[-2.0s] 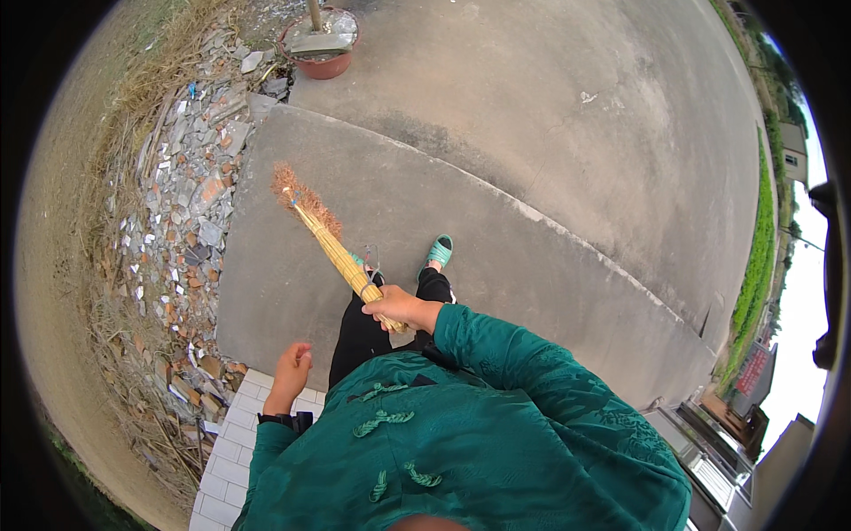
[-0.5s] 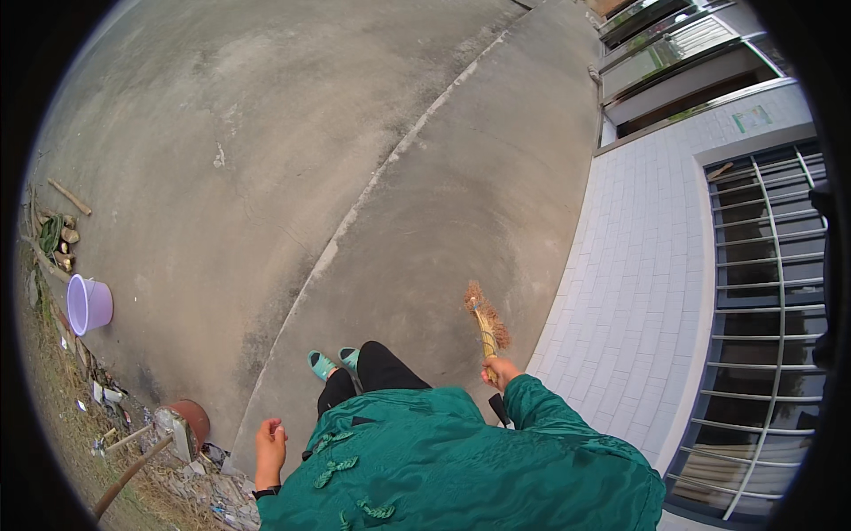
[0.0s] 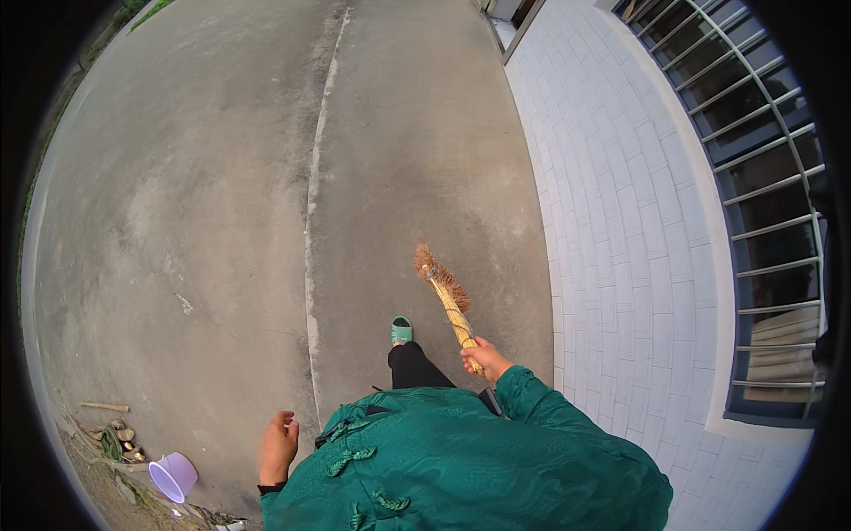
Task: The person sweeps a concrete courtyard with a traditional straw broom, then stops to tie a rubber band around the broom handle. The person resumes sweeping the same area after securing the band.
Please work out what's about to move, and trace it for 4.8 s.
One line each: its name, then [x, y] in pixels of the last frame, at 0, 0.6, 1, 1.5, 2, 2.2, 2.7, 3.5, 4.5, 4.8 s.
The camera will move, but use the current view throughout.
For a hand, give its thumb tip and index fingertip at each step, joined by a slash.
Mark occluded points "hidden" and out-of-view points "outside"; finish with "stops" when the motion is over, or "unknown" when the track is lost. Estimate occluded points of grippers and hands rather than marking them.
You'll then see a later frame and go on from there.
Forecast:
straw broom: [448, 301] [491, 174] [507, 132] [528, 128] [376, 38] [367, 41] [472, 92] [287, 91] [300, 215] [270, 272]
left hand: [294, 424]/[291, 415] [340, 215]/[339, 215] [366, 105]/[365, 107] [434, 77]/[427, 84] [447, 68]/[438, 74] [449, 66]/[440, 71] [414, 74]/[405, 80] [417, 83]/[405, 92] [464, 223]/[452, 238] [447, 235]/[442, 247]
right hand: [460, 353]/[467, 338] [492, 214]/[495, 213] [505, 161]/[508, 164] [526, 138]/[527, 142] [435, 72]/[416, 64] [430, 66]/[413, 68] [482, 104]/[481, 107] [367, 81]/[344, 87] [352, 169]/[332, 176] [313, 222]/[300, 230]

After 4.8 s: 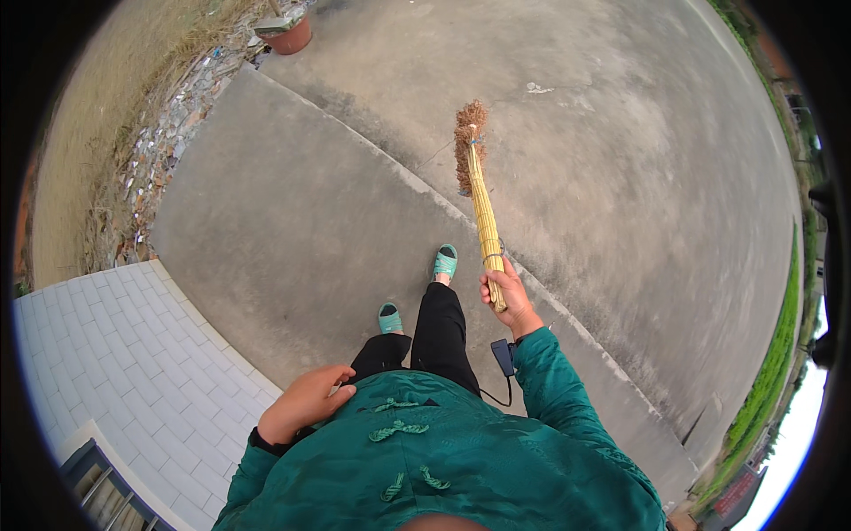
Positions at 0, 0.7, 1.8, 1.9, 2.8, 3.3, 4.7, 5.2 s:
straw broom: [480, 196] [517, 144] [560, 205] [557, 220] [490, 399] [448, 463] [462, 500] [548, 520]
left hand: [353, 391]/[351, 375] [368, 338]/[365, 338] [386, 314]/[383, 305] [384, 301]/[382, 291] [436, 352]/[447, 333] [472, 445]/[485, 447] [580, 529]/[580, 525] [608, 522]/[608, 516]
right hand: [486, 276]/[494, 255] [506, 179]/[515, 176] [530, 287]/[547, 271] [519, 303]/[538, 289] [425, 436]/[447, 434] [393, 465]/[402, 467] [453, 491]/[449, 488] [525, 521]/[524, 520]

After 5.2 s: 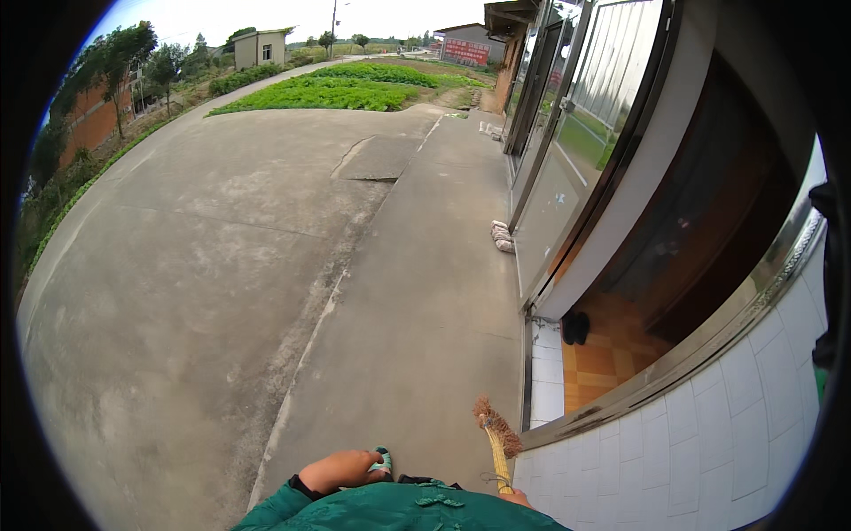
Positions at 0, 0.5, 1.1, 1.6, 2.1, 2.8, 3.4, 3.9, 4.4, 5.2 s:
straw broom: [496, 443] [505, 412] [495, 309] [503, 286] [498, 256] [490, 208] [499, 199] [480, 174] [472, 162] [370, 131]
left hand: [383, 474]/[381, 464] [417, 359]/[415, 353] [452, 275]/[446, 277] [446, 220]/[443, 223] [454, 197]/[450, 201] [470, 165]/[468, 168] [459, 147]/[458, 150] [456, 138]/[454, 141] [448, 131]/[445, 135] [429, 133]/[427, 138]
right hand: [496, 498]/[500, 491] [489, 413]/[493, 407] [507, 342]/[508, 339] [504, 299]/[506, 301] [496, 250]/[497, 252] [504, 221]/[504, 223] [506, 206]/[507, 207] [491, 179]/[492, 181] [485, 164]/[486, 166] [405, 143]/[394, 140]

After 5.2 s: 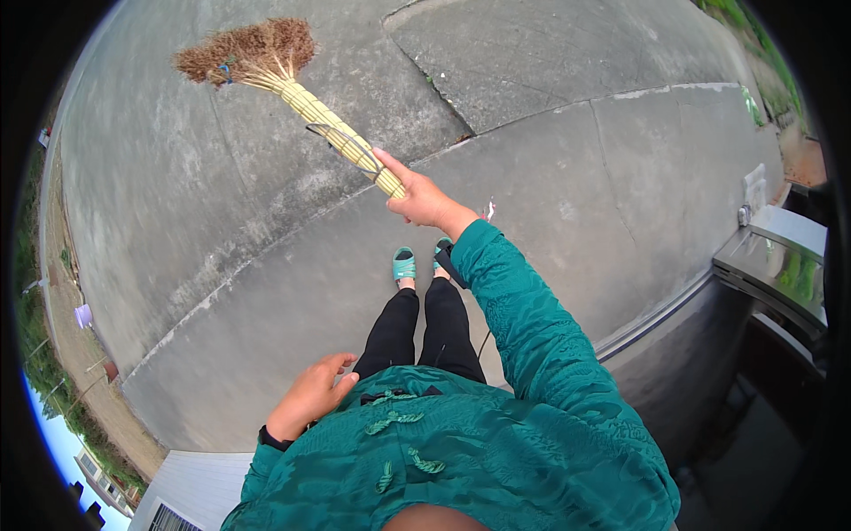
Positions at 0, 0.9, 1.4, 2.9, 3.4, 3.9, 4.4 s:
straw broom: [295, 96] [582, 325] [474, 198] [347, 131] outside [501, 152] [553, 224]
left hand: [356, 376]/[355, 359] [357, 361]/[355, 336] [364, 353]/[361, 332] [360, 318]/[360, 314] [341, 290]/[338, 285] [311, 272]/[307, 255] [348, 334]/[346, 307]
right hand: [397, 209]/[385, 158] [557, 339]/[557, 340] [506, 264]/[510, 244] [349, 109]/[352, 110] [398, 64]/[399, 48] [529, 212]/[540, 212] [540, 289]/[547, 288]

